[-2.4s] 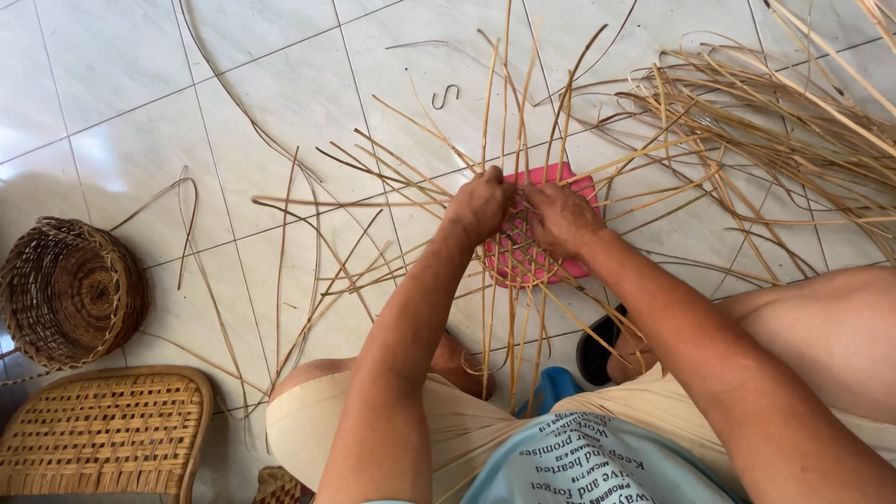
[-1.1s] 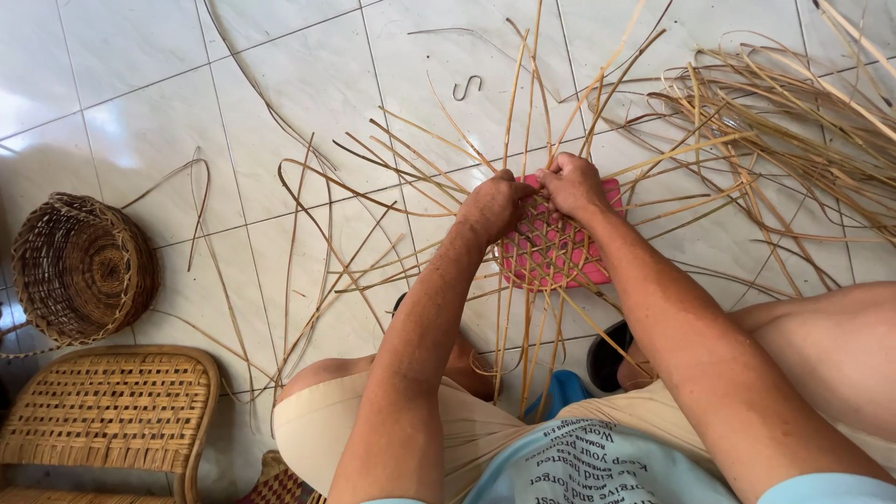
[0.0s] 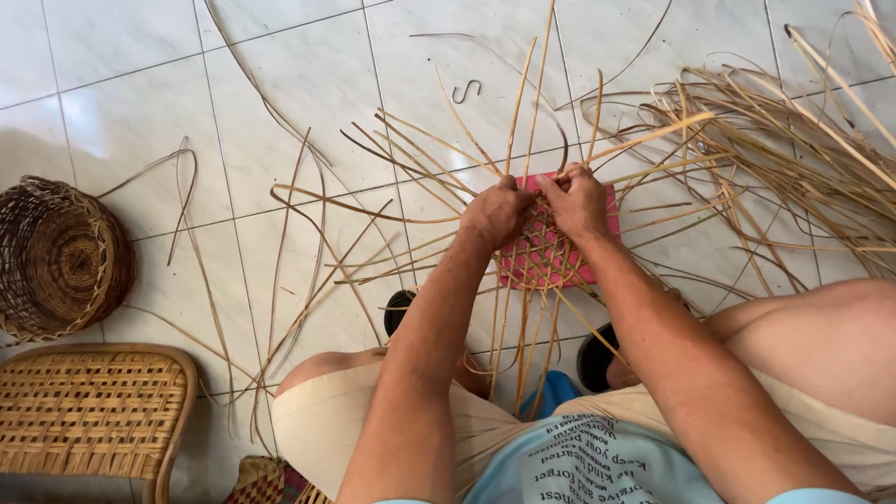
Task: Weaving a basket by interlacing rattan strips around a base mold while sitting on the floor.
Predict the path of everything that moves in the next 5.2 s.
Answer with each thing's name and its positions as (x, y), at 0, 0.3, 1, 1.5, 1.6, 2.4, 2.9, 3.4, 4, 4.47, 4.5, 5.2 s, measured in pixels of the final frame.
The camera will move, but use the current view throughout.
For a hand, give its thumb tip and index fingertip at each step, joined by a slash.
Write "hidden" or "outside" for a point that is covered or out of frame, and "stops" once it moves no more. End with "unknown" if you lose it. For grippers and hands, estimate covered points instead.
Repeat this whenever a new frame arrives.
woven rattan basket base with long spokes: (540, 241) (540, 242) (541, 243) (549, 243) (549, 241) (547, 241) (542, 234) (538, 221) (536, 209) (538, 210) (539, 209) (547, 214)
left hand: (526, 214)/(531, 204) (528, 214)/(534, 205) (528, 219)/(536, 204) (532, 228)/(541, 199) (533, 234)/(545, 196) (530, 233)/(543, 195) (525, 227)/(509, 181) (499, 241)/(499, 156) (496, 212)/(506, 162) (510, 161)/(505, 148) (509, 158)/(507, 138) (557, 134)/(562, 123)
right hand: (539, 181)/(553, 188) (534, 183)/(556, 192) (546, 189)/(541, 180) (549, 186)/(544, 186) (545, 187)/(542, 182) (555, 190)/(552, 187) (552, 215)/(546, 177) (549, 247)/(550, 179) (548, 229)/(556, 171) stops

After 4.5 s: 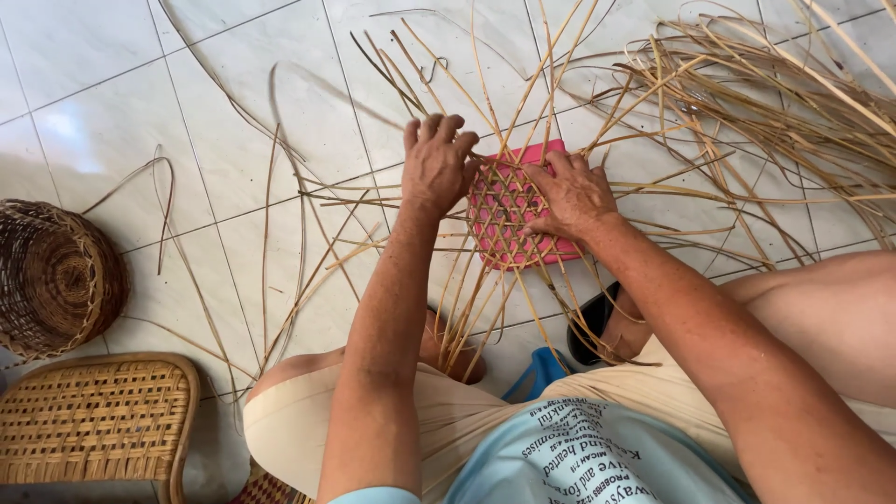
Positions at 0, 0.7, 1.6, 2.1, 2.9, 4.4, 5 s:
left hand: (476, 162)/(471, 143) (522, 133)/(526, 121) (472, 119)/(498, 140) (527, 144)/(479, 78) (496, 163)/(497, 170) (504, 198)/(506, 175) (507, 203)/(509, 178)
right hand: (528, 231)/(529, 168) (529, 234)/(529, 174) (528, 233)/(528, 177) (529, 235)/(528, 173) (527, 239)/(531, 182) (544, 164)/(530, 152) (508, 163)/(505, 147)

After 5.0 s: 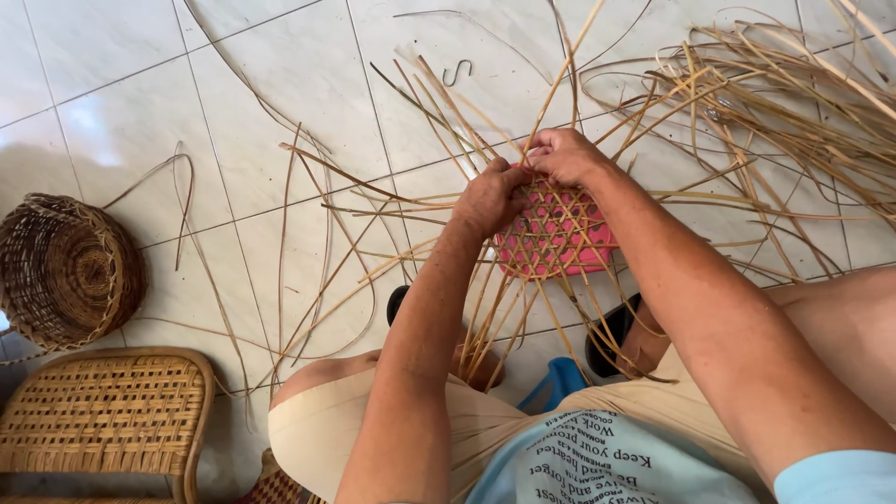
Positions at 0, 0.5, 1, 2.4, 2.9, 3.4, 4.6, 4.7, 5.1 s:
left hand: (527, 208)/(531, 182) (524, 204)/(530, 180) (525, 202)/(522, 177) (511, 203)/(506, 175) (528, 167)/(509, 167) (541, 187)/(538, 190) (511, 191)/(508, 174) (509, 186)/(504, 167) (526, 172)/(523, 166)
right hand: (530, 166)/(526, 150) (553, 129)/(533, 156) (543, 179)/(533, 158) (546, 206)/(536, 176) stops

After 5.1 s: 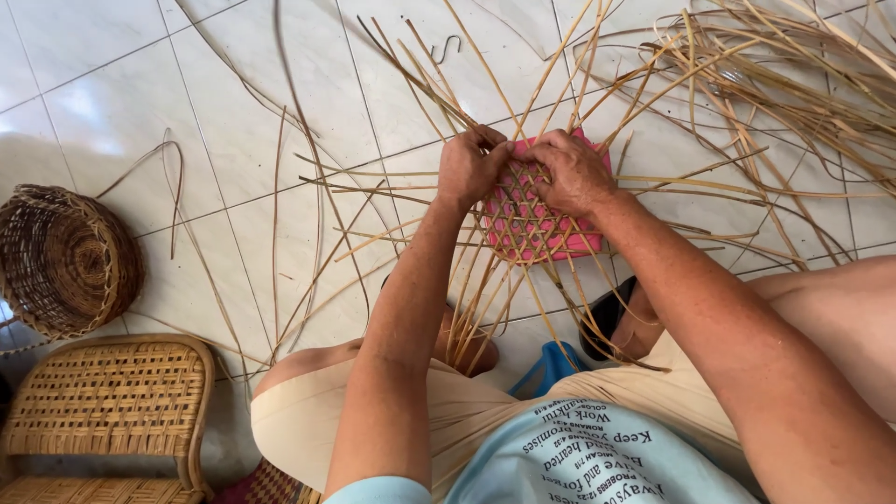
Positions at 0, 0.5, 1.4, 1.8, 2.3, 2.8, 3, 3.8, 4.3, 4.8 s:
left hand: (511, 153)/(508, 147) (500, 147)/(493, 145) (494, 139)/(502, 114) (529, 145)/(514, 126) (456, 99)/(476, 152) (499, 180)/(496, 162) (503, 182)/(502, 163) (503, 181)/(505, 166) (501, 186)/(504, 170) (504, 188)/(507, 168)
right hand: (535, 189)/(525, 159) (534, 193)/(523, 154) (533, 192)/(519, 162) (531, 195)/(527, 177) (543, 194)/(528, 166) (543, 198)/(526, 171) (543, 194)/(528, 169) (521, 177)/(533, 169) (528, 169)/(536, 167) (537, 157)/(524, 152)

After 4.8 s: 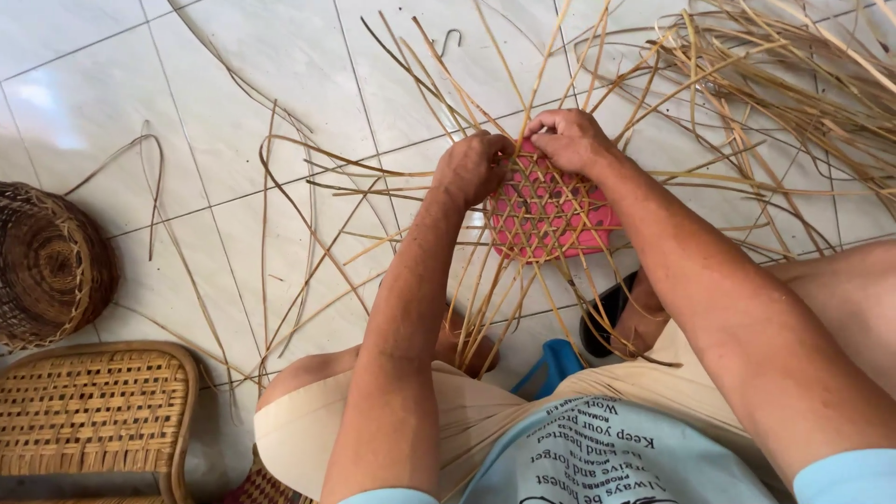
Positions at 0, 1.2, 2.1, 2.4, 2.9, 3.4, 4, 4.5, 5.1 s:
left hand: (507, 177)/(510, 157) (512, 180)/(519, 161) (517, 166)/(516, 159) (517, 155)/(503, 158) (508, 216)/(519, 143) (509, 208)/(515, 149) (508, 207)/(513, 150) (508, 208)/(496, 142) (510, 211)/(502, 151)
right hand: (540, 146)/(526, 141) (514, 147)/(516, 147) (536, 134)/(534, 133) (531, 126)/(532, 131) (548, 182)/(538, 129) (540, 186)/(525, 121) (538, 187)/(529, 137) (538, 182)/(532, 132) (539, 179)/(512, 136)

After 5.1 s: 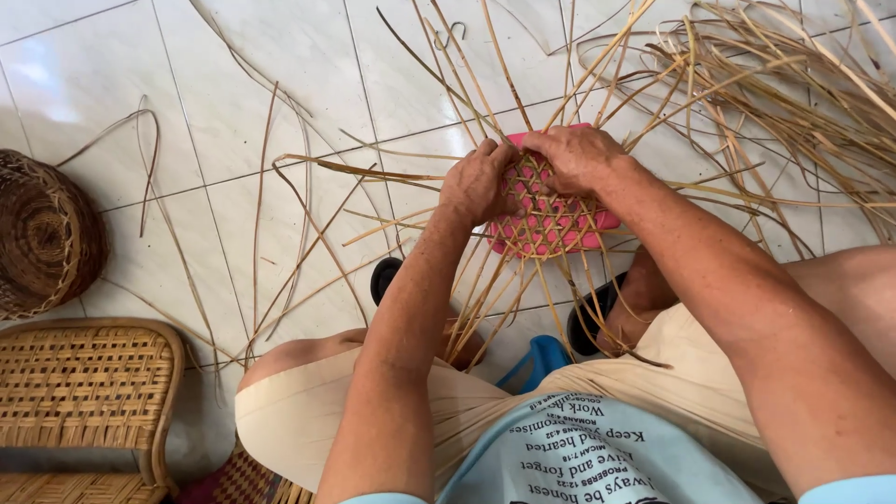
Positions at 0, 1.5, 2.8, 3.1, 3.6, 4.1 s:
woven rattan basket base with long spokes: (540, 204) (539, 187) outside outside (486, 13) outside
left hand: (518, 219)/(514, 160) (516, 199)/(492, 137) (401, 82)/(365, 47) (448, 99)/(393, 50) (454, 108)/(404, 70) (440, 98)/(389, 56)
right hand: (547, 189)/(523, 146) (576, 150)/(569, 119) outside (572, 32)/(565, 67) (601, 65)/(594, 49) (579, 51)/(565, 60)

